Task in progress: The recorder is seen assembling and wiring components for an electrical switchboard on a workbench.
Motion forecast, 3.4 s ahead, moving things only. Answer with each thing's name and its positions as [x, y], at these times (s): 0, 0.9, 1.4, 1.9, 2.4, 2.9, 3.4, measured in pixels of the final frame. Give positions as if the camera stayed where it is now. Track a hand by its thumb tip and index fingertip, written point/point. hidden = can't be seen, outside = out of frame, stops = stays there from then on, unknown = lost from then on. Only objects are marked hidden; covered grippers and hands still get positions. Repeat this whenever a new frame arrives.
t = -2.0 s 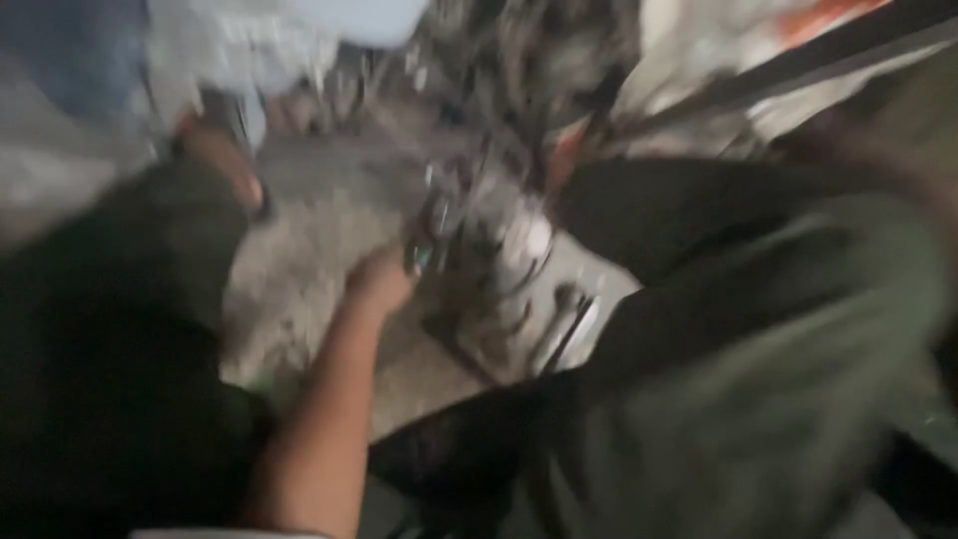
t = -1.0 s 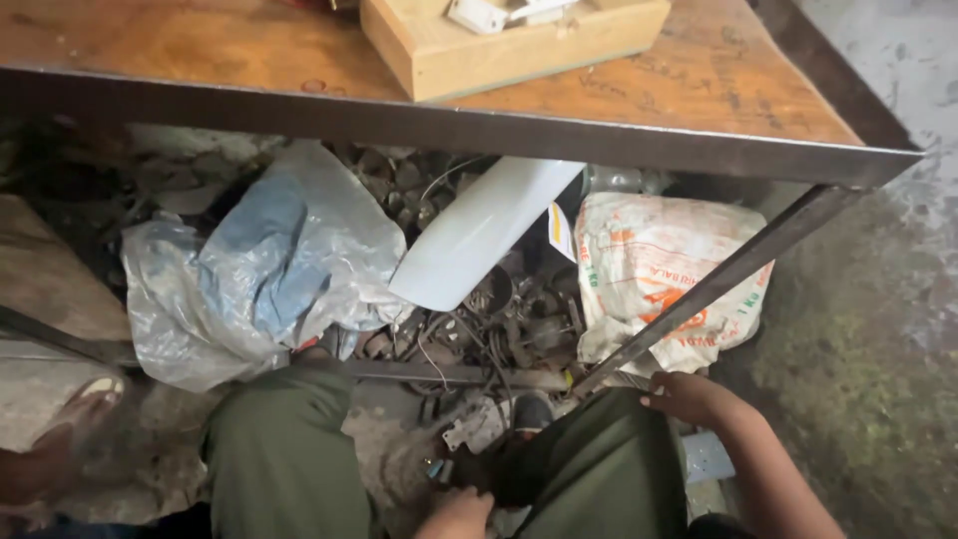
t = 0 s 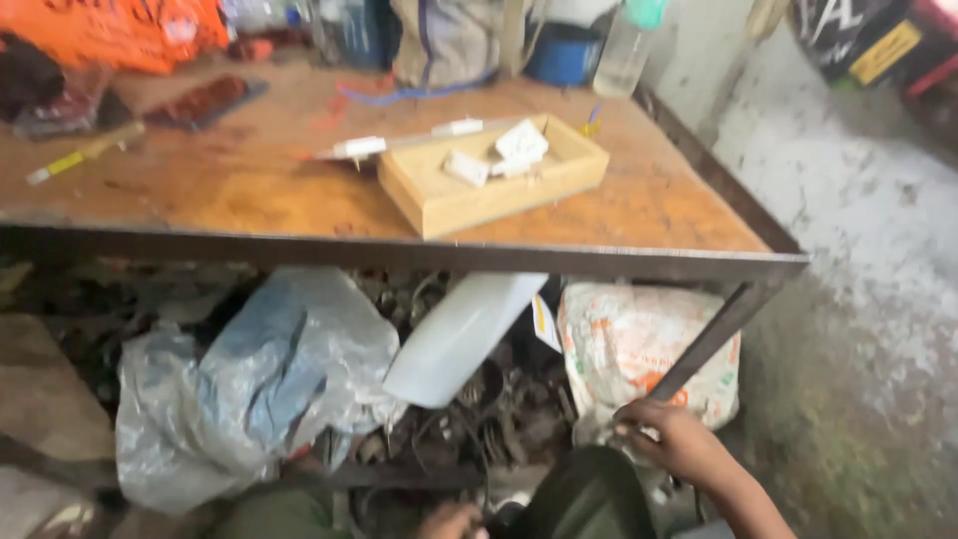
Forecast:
right hand: [634, 443]/[626, 425] [713, 271]/[724, 256] [726, 276]/[734, 270] [693, 260]/[711, 238] [692, 264]/[710, 240] [700, 253]/[713, 240] [671, 203]/[678, 194]

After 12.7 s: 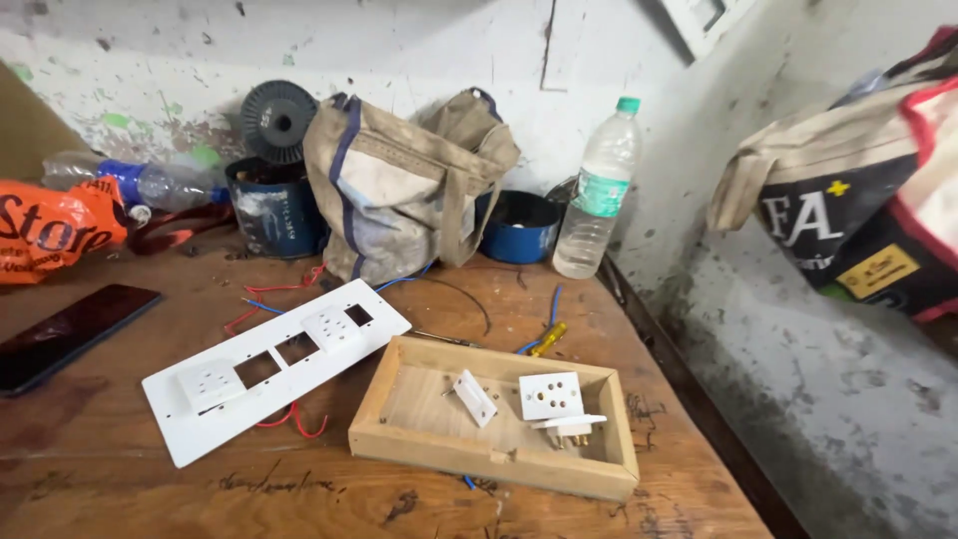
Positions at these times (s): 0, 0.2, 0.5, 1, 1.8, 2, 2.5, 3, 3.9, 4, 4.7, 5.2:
white switchboard faceplate: [278, 367] [278, 367] [266, 356] [253, 359] [314, 359] [313, 356] [316, 341] [406, 274] [474, 340] [477, 342] [498, 340] [508, 344]
white socket module: [210, 385] [210, 385] [199, 375] [172, 384] [252, 391] [248, 391] [270, 389] [365, 304] [451, 382] [455, 378] [450, 382] [450, 390]
white rocker switch: [474, 397] [474, 397] [474, 397] [485, 401] [519, 418] hidden hidden hidden hidden hidden hidden hidden

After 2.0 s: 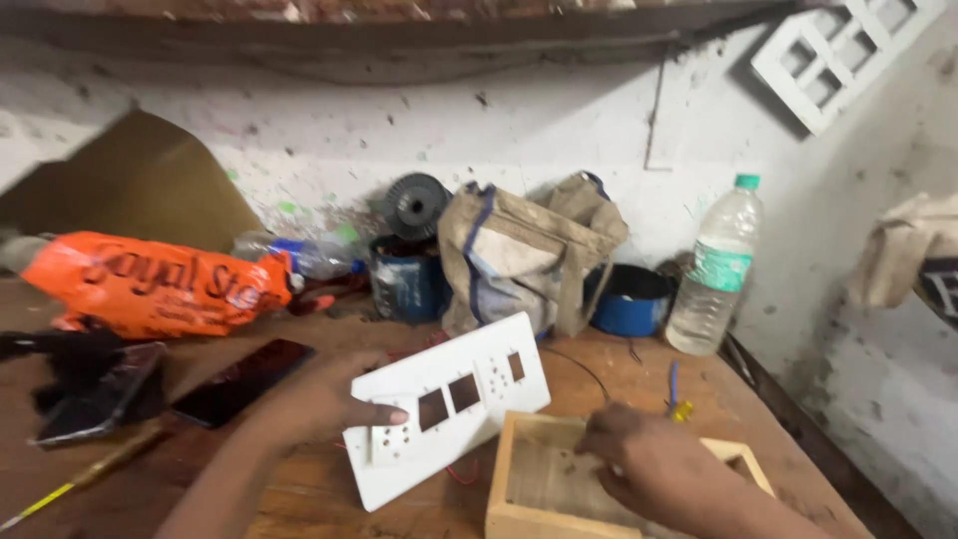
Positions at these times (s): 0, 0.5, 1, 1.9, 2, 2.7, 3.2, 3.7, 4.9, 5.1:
white switchboard faceplate: [446, 404] [447, 392] [537, 334] [599, 397] [602, 398] [627, 395] [636, 400] [628, 412] [638, 436] [642, 427]
white socket module: [392, 430] [407, 431] [502, 358] [579, 434] [584, 430] [584, 430] [583, 438] [586, 447] [610, 451] [597, 446]
left hand: [403, 422]/[400, 386] [389, 419]/[393, 376] [478, 343]/[474, 307] [574, 462]/[581, 372] [581, 471]/[581, 377] [582, 448]/[584, 405] [585, 460]/[585, 411] [585, 475]/[582, 409] [550, 437]/[553, 433] [555, 447]/[563, 440]

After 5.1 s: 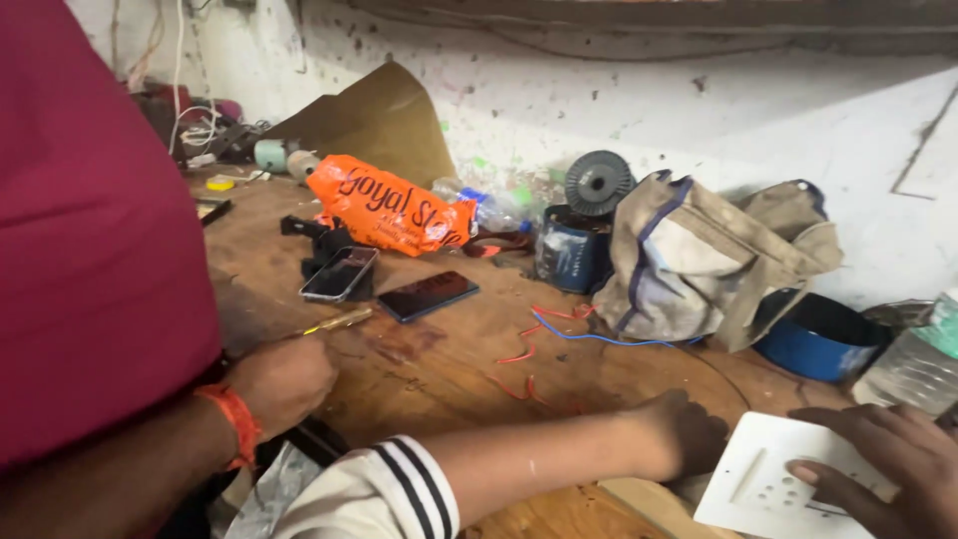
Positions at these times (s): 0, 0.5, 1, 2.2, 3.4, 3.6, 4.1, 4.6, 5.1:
white switchboard faceplate: [846, 487] [832, 485] [833, 502] [905, 496] [863, 486] [847, 483] [855, 484] stops
white socket module: [778, 484] [764, 481] [768, 489] [795, 498] [761, 488] [751, 491] stops
left hand: [707, 463]/[717, 459] [739, 466]/[759, 448] [732, 445]/[753, 431] [750, 465]/[774, 429] [767, 471]/[790, 460] [765, 457]/[782, 462] [760, 457]/[778, 466] [769, 439]/[777, 463] [773, 429]/[800, 474]
right hand: [837, 463]/[840, 407] [788, 468]/[795, 413] [789, 475]/[804, 418] [823, 496]/[830, 441] [798, 488]/[820, 435] [789, 484]/[814, 435] [782, 488]/[806, 437] [791, 490]/[811, 434] [792, 491]/[816, 434]

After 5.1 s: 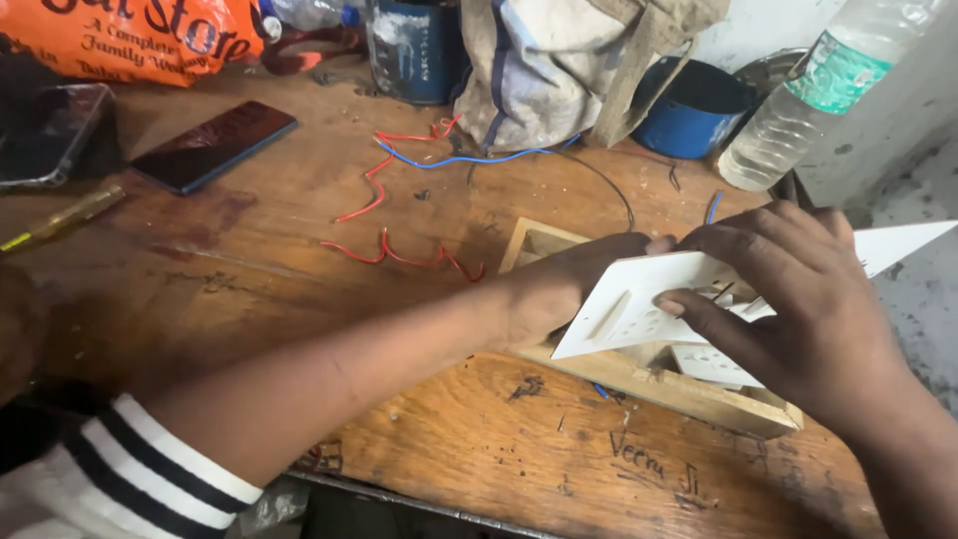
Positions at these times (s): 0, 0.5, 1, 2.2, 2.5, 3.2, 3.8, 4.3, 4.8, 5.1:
white switchboard faceplate: [733, 287] [732, 287] [743, 287] [689, 174] [687, 204] [683, 266] [691, 260] [694, 240] [684, 231] [684, 235]
yellow tester screwdriver: hidden hidden hidden [744, 282] [744, 282] outside [763, 279] [778, 303] [752, 302] [735, 313]
white socket module: [632, 316] [633, 318] [642, 318] [617, 165] [618, 197] [622, 262] [627, 256] [635, 266] stops
left hand: [655, 246]/[677, 284] [646, 287]/[686, 284] [639, 275]/[687, 273] [622, 150]/[597, 107] unknown
right hand: [671, 308]/[698, 245] [676, 307]/[697, 241] [672, 303]/[703, 242] [814, 502]/[758, 470] [770, 290]/[764, 260] [919, 232]/[940, 195] [780, 313]/[767, 289] [747, 333]/[802, 291] [721, 331]/[762, 308] [713, 334]/[737, 307]

